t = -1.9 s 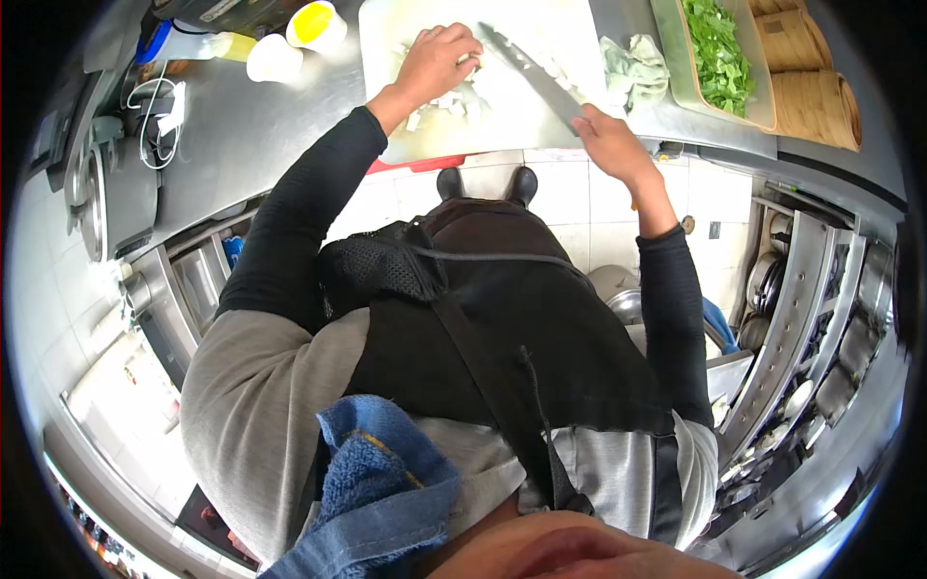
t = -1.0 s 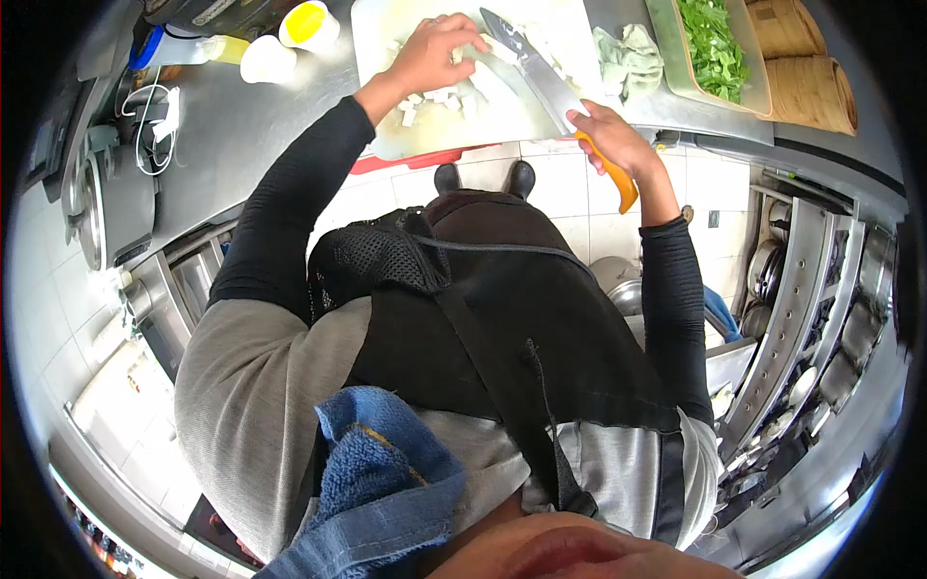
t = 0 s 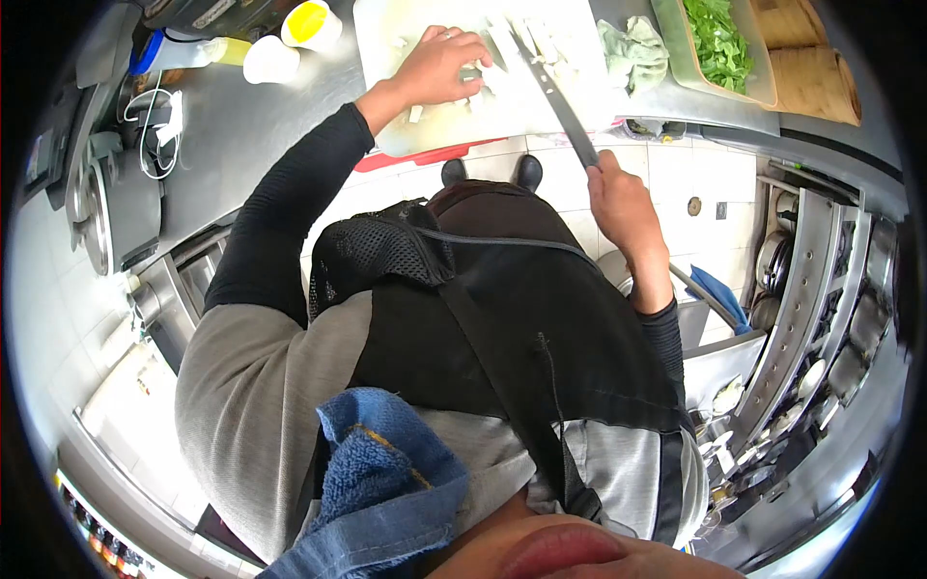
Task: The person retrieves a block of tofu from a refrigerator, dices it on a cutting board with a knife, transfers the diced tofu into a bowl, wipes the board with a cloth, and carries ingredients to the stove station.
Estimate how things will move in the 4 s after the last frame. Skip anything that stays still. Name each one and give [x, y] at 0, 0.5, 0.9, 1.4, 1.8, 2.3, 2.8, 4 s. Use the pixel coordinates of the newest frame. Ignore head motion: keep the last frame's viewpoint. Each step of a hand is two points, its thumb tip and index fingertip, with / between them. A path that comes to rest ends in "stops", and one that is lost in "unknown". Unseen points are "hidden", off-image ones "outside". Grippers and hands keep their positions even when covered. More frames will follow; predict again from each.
chef's knife with orange handle: [571, 123] [549, 137] [616, 125] [632, 130] [636, 125] [637, 130] [620, 134] [574, 139]
white tofu pieces: [491, 69] [491, 70] [497, 55] [510, 71] [516, 71] [502, 64] [504, 65] [517, 69]
left hand: [478, 76]/[487, 62] [486, 85]/[482, 75] [495, 40]/[510, 18] [506, 63]/[531, 49] [511, 71]/[519, 57] [506, 43]/[515, 33] [496, 66]/[515, 42] [523, 90]/[517, 60]
right hand: [594, 170]/[600, 170] [574, 171]/[580, 167] [629, 169]/[634, 171] [642, 166]/[643, 172] [645, 161]/[643, 163] [642, 166]/[641, 173] [630, 173]/[630, 180] [587, 184]/[597, 180]

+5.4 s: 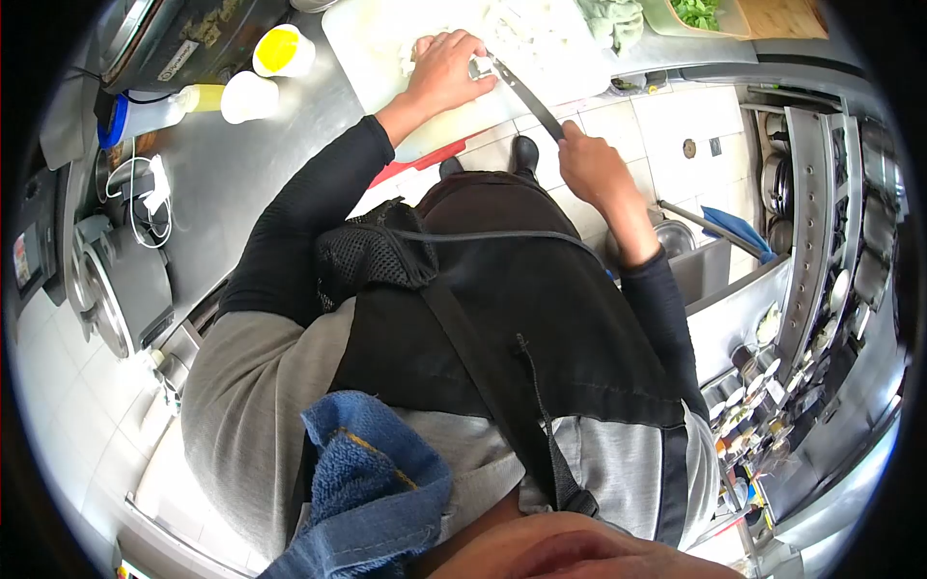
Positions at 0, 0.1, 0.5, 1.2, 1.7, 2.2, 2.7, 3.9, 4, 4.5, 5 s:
chef's knife with orange handle: [540, 113] [538, 111] [535, 119] [571, 103] [496, 131] [493, 92] [504, 96] [488, 111] [489, 123] [486, 123] [576, 74]
white tofu pieces: [485, 59] [482, 62] [482, 58] [500, 47] [500, 47] [479, 48] [465, 57] [459, 60] [461, 61] [461, 59] [480, 37]
left hand: [490, 79]/[478, 53] [489, 79]/[477, 54] [481, 76]/[473, 59] [502, 18]/[526, 7] outside [423, 74]/[418, 75] [421, 108]/[402, 91] [408, 129]/[394, 115] [409, 130]/[395, 116] [408, 120]/[396, 111] [516, 101]/[506, 42]
right hand: [561, 138]/[570, 137] [556, 135]/[562, 140] [559, 147]/[565, 150] [613, 142]/[618, 136] [543, 139]/[537, 131] [528, 100]/[531, 101] [545, 118]/[552, 113] [522, 129]/[528, 124] [522, 137]/[529, 130] [524, 132]/[531, 124] [626, 112]/[614, 75]

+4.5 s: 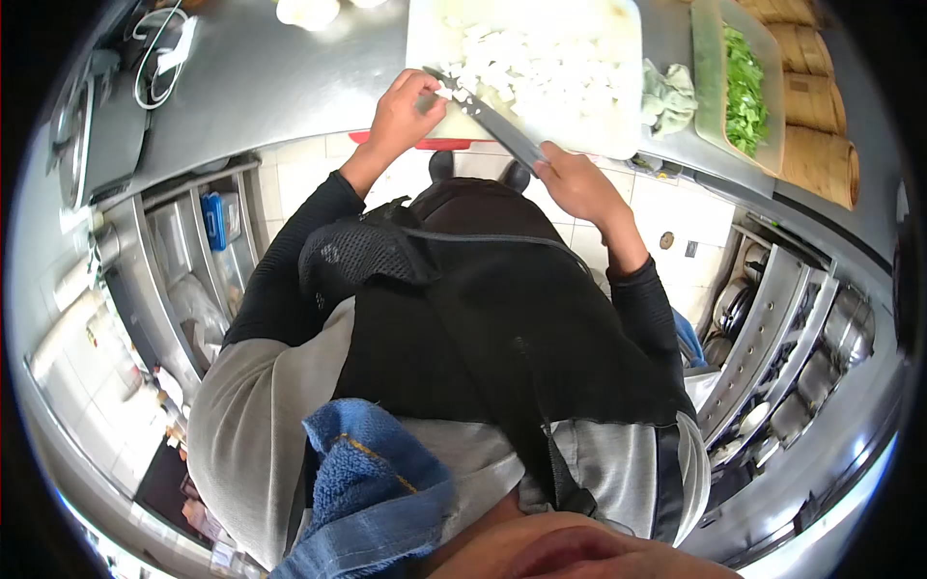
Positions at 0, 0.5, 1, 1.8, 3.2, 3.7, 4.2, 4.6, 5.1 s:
chef's knife with orange handle: [510, 138] [613, 135] [616, 121] [615, 128] [571, 13] stops
white tofu pieces: [521, 71] [552, 62] [561, 74] [524, 68] [512, 72] stops
left hand: [444, 100]/[437, 86] [550, 132]/[572, 78] [500, 46]/[473, 17] [617, 150]/[626, 93] [472, 283]/[483, 273] [537, 344]/[537, 345] [530, 338]/[533, 336] [525, 352]/[525, 356] [539, 336]/[528, 348]
right hand: [543, 163]/[551, 158] [642, 189]/[648, 154] [634, 164]/[638, 149] [659, 150]/[650, 162] [576, 192]/[567, 189] [581, 249]/[577, 243] [583, 209]/[575, 204] [619, 127]/[622, 99] [568, 132]/[573, 61]

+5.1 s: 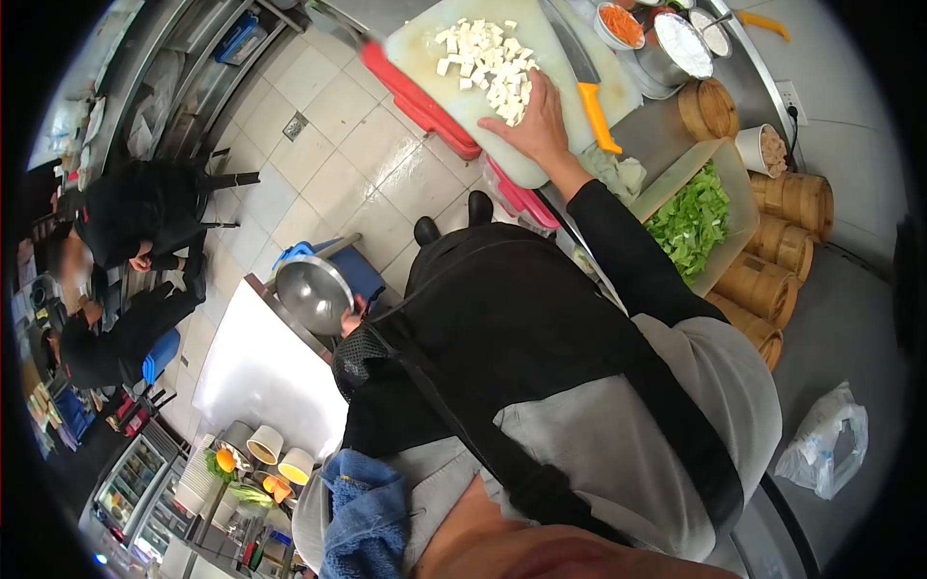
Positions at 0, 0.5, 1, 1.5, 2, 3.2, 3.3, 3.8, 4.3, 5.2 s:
chef's knife with orange handle: [581, 67] [581, 67] [581, 67] [581, 67] [581, 67] [581, 67] [581, 67] [581, 67] [586, 70] [456, 132]
white tofu pieces: [491, 64] [476, 61] [470, 55] [401, 149] [407, 145] outside stops
steel mixing bowl: [313, 294] [405, 147] [406, 147] [400, 149] [401, 145] outside stops
pale green cloth: [614, 172] [614, 172] [614, 172] [614, 172] hidden [609, 174] [610, 176] [499, 74] outside outside
left hand: [347, 305]/[332, 311] [401, 191]/[374, 171] [397, 196]/[370, 168] [393, 195]/[368, 167] [389, 192]/[366, 163] outside outside [409, 10]/[439, 37] outside [413, 9]/outside
right hand: [487, 121]/[535, 71] [442, 130]/[459, 95] [481, 55]/[492, 33] [404, 129]/[409, 104] [425, 78]/[426, 51] [593, 194]/[620, 194] [584, 183]/[623, 188] [477, 94]/[499, 75] [588, 105]/[600, 101] [456, 165]/[458, 174]

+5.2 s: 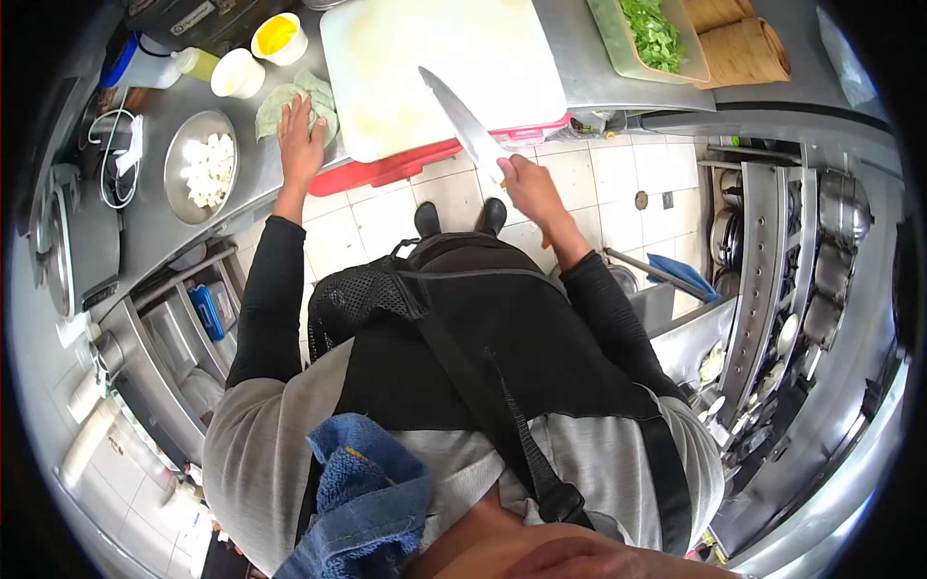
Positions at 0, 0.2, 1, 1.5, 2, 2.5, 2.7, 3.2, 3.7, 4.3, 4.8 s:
chef's knife with orange handle: [477, 142] [556, 115] [475, 106] [530, 102] [492, 109] [496, 98] [534, 81] [526, 68] [510, 93] [459, 91] [489, 39]
pale green cloth: [295, 110] [295, 110] [295, 110] [295, 113] [295, 115] [297, 107] [360, 86] [439, 101] [446, 139] [416, 158] [329, 155]
left hand: [323, 118]/[310, 96] [320, 121]/[308, 98] [320, 118]/[308, 98] [317, 122]/[305, 109] [299, 125]/[301, 105] [290, 97]/[289, 83] [375, 83]/[357, 61] [464, 115]/[452, 97] [428, 148]/[425, 131] [392, 165]/[392, 145] [339, 148]/[318, 142]
right hand: [517, 158]/[519, 162] [557, 136]/[559, 137] [507, 108]/[517, 111] [551, 119]/[551, 126] [508, 122]/[513, 130] [521, 108]/[526, 110] [550, 90]/[558, 98] [549, 82]/[552, 89] [540, 74]/[531, 70] [488, 72]/[470, 64] [514, 42]/[500, 30]

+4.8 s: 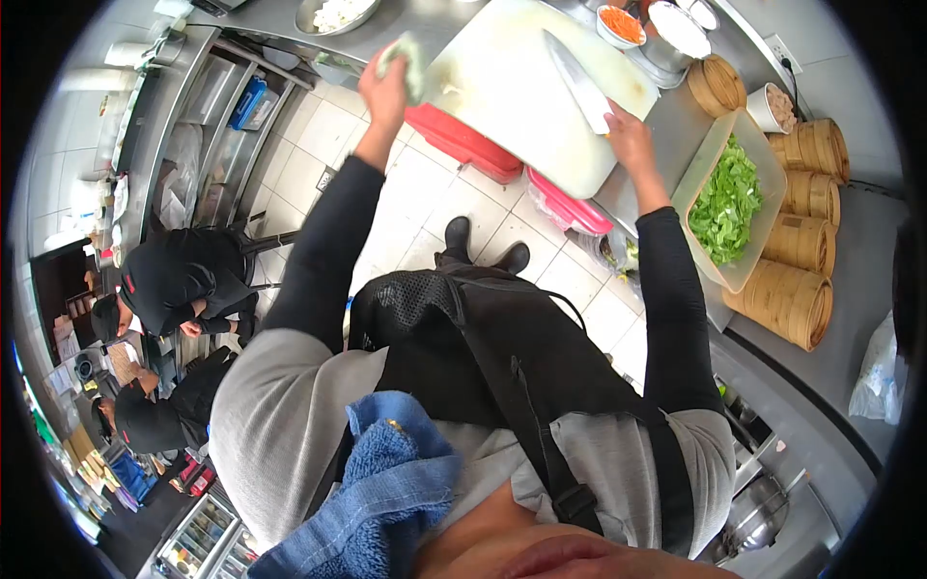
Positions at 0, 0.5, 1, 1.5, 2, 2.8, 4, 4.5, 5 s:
chef's knife with orange handle: [591, 104] [596, 120] [686, 246] [710, 364] [665, 396] [450, 159] [553, 80] [581, 78] [581, 78]
pale green cloth: [404, 67] [474, 99] [571, 108] [643, 87] [594, 269] [418, 108] [339, 58] [448, 32] [442, 38]
left hand: [410, 64]/[406, 51] [459, 118]/[475, 103] [576, 119]/[587, 114] [667, 102]/[675, 89] [597, 259]/[607, 266] [397, 174]/[403, 148] [295, 61]/[293, 46] [432, 39]/[441, 16] [329, 30]/[338, 25]
right hand: [602, 117]/[601, 102] [610, 131]/[612, 118] [688, 274]/[693, 260] [710, 379]/[695, 379] [653, 410]/[639, 411] [463, 202]/[455, 183] [553, 129]/[550, 93] [621, 58]/[622, 59] [697, 229]/[679, 235]

